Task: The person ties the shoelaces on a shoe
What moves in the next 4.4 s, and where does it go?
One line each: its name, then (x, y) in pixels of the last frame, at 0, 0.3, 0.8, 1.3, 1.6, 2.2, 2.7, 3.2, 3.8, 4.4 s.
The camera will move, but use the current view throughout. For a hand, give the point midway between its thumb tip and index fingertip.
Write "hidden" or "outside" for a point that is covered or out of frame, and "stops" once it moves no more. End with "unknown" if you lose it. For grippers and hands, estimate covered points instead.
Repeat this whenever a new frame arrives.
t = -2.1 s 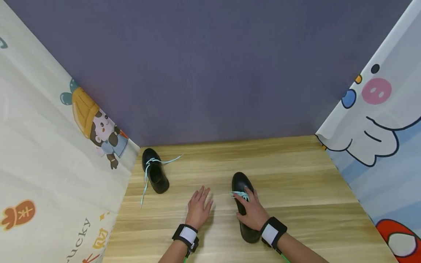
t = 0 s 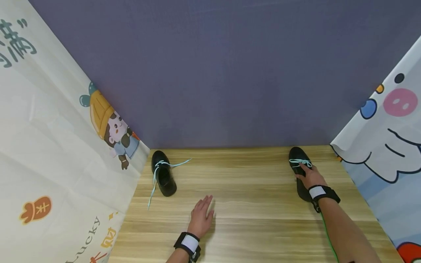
black leather shoe with mint laces: (164, 173) (164, 173) (164, 173) (164, 173) (162, 172) (164, 174) (176, 179) (192, 186) (215, 198) (238, 216)
mint green shoelace: (161, 164) (161, 164) (161, 164) (161, 164) (160, 163) (162, 166) (175, 171) (192, 177) (215, 190) (238, 207)
left hand: (213, 205) (212, 204) (199, 191) (175, 171) (172, 171) (173, 178) (186, 185) (204, 194) (229, 212) (255, 235)
right hand: (302, 170) (303, 169) (303, 174) (293, 184) (289, 191) (286, 196) (286, 197) (283, 198) (282, 199) (278, 200)

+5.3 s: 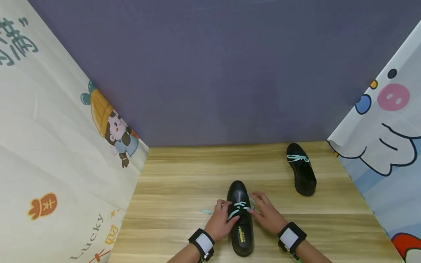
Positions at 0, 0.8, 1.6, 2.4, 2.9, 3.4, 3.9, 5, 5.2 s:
left hand: (237, 211) (234, 217) (216, 208) (223, 186) (233, 190) (238, 189) (237, 189) stops
right hand: (251, 204) (252, 216) (267, 211) (258, 189) (249, 186) (242, 190) (238, 191) (237, 193) (237, 199)

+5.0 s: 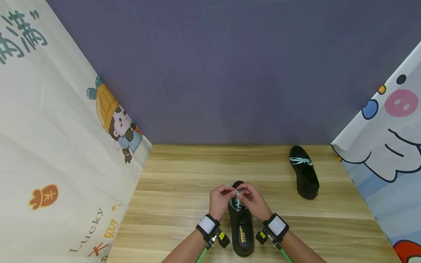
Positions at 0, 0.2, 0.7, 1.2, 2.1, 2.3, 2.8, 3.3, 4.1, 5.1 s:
mint green shoelace: (237, 200) (238, 201) (238, 201) (239, 199) (241, 206) stops
left hand: (238, 191) (238, 192) (238, 192) (231, 193) (213, 207) (210, 210) (208, 212) (215, 205) (238, 211) (237, 211)
right hand: (240, 194) (239, 199) (240, 198) (250, 197) (278, 204) (283, 208) (287, 211) (275, 199) (251, 211) (253, 215)

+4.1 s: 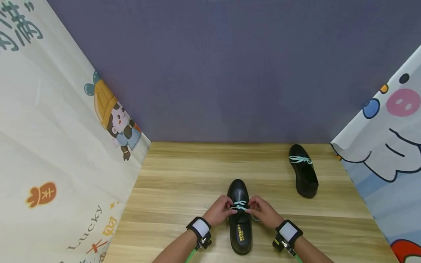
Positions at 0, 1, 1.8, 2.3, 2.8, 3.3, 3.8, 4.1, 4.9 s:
left hand: (237, 210) (236, 210) (229, 214) (229, 204) (235, 196) (239, 196) stops
right hand: (250, 210) (251, 214) (258, 217) (256, 206) (250, 197) (248, 197) (246, 196) (246, 196) (242, 197)

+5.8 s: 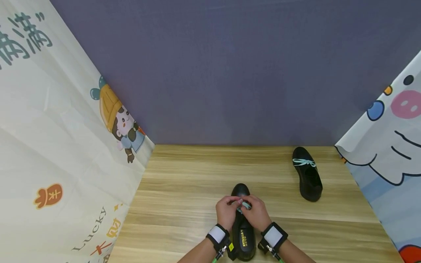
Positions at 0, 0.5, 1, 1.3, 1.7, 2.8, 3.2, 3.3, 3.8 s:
left hand: (244, 200) (244, 203) (244, 204) (244, 206) (242, 206) (234, 209) (234, 214) (233, 214) (231, 209)
right hand: (244, 204) (244, 206) (243, 208) (243, 208) (243, 209) (251, 214) stops

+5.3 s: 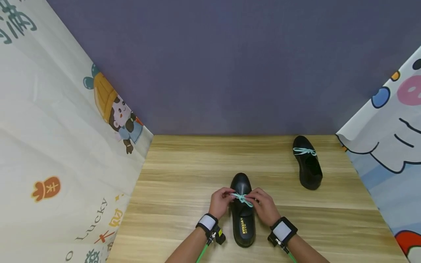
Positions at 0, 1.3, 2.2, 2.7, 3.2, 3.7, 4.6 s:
left hand: (238, 196) (242, 198) (238, 197) (236, 195) (234, 193) (239, 205) (234, 202)

